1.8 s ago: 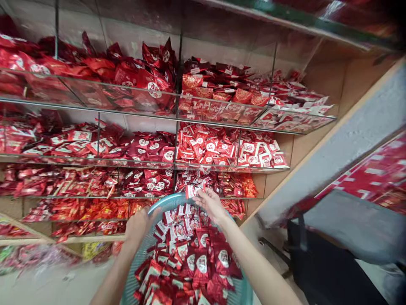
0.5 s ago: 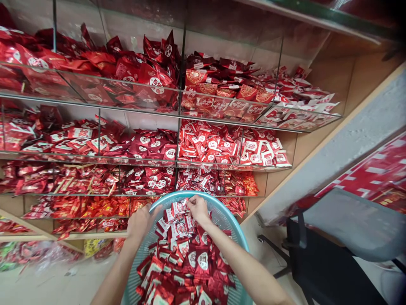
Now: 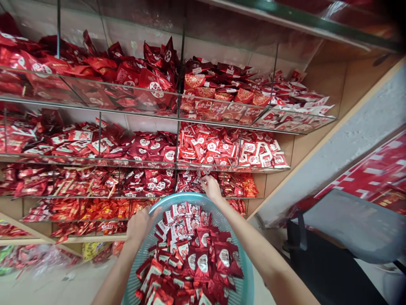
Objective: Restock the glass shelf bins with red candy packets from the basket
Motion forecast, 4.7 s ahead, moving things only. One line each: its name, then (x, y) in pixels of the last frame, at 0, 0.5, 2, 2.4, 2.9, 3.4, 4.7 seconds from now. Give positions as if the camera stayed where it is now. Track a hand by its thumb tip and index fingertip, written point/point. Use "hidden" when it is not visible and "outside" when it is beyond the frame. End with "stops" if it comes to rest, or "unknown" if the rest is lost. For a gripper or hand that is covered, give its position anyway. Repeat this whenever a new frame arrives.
teal plastic basket of candy packets: (188, 258) (189, 255) (187, 260) (187, 258) (188, 256) (190, 251) (191, 244)
small red and white candy packet: hidden (199, 183) (198, 208) (198, 209) hidden hidden hidden
right hand: (202, 182)/(200, 181) (201, 181)/(199, 182) (203, 209)/(207, 208) (202, 210)/(204, 210) (210, 192)/(205, 190) (202, 189)/(202, 189) (209, 184)/(210, 186)

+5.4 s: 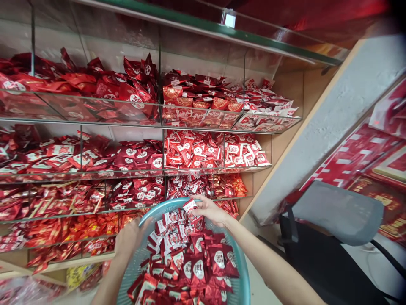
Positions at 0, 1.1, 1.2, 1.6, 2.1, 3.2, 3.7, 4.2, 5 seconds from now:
small red and white candy packet: (189, 205) (180, 220) (181, 220) hidden hidden hidden hidden hidden hidden
small red and white candy packet: hidden hidden hidden hidden hidden (192, 184) (194, 184) (194, 193) (191, 211)
right hand: (193, 213)/(190, 198) (184, 226)/(177, 222) (183, 224)/(177, 221) (188, 222)/(183, 219) (192, 201)/(190, 200) (192, 188)/(194, 176) (193, 186)/(196, 180) (194, 189)/(197, 191) (191, 205)/(195, 207)

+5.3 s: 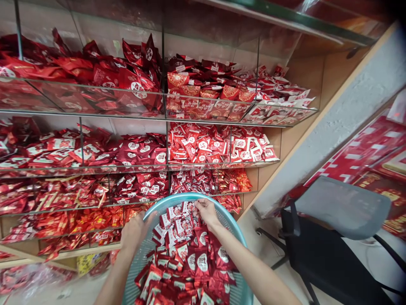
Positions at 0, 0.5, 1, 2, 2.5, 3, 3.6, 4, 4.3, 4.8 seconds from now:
small red and white candy packet: hidden hidden hidden (195, 177) (202, 197) (195, 209) (195, 219) (191, 218) (192, 220) (197, 222)
right hand: (194, 201)/(197, 202) (192, 210)/(196, 201) (195, 207)/(194, 202) (201, 177)/(201, 175) (213, 190)/(204, 187) (197, 216)/(199, 202) (189, 223)/(193, 214) (189, 222)/(194, 211) (193, 219)/(197, 214) (201, 218)/(201, 218)

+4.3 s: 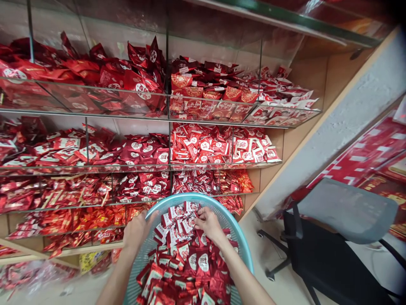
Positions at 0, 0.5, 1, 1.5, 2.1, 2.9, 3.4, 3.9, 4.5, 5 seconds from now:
small red and white candy packet: hidden hidden hidden hidden hidden (193, 199) (188, 206) (176, 213) hidden hidden
right hand: (194, 219)/(198, 214) (202, 218)/(202, 218) (200, 225)/(198, 222) (202, 204)/(200, 204) (182, 170)/(184, 174) (200, 189)/(201, 192) (187, 199)/(190, 202) (174, 213)/(179, 216) (181, 215)/(180, 212) (190, 234)/(180, 210)

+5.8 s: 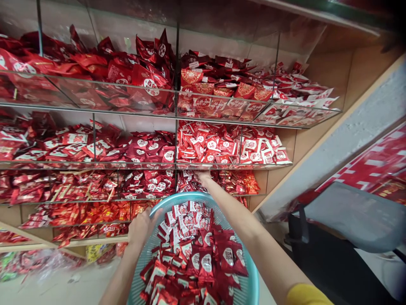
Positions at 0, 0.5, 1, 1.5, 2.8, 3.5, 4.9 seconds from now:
small red and white candy packet: hidden (193, 177) (199, 197) (173, 222) (174, 230) hidden hidden
right hand: (195, 169)/(194, 171) (197, 172)/(196, 173) (206, 195)/(208, 195) (177, 223)/(175, 222) (184, 238)/(174, 235) (183, 237)/(174, 232) (178, 246)/(174, 234)

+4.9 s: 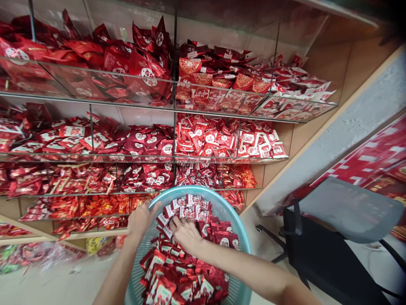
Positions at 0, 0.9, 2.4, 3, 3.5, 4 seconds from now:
right hand: (176, 236)/(172, 225) (169, 234)/(171, 226) (187, 175)/(188, 178) (189, 171)/(190, 175) (199, 186)/(196, 187) (203, 186)/(200, 184)

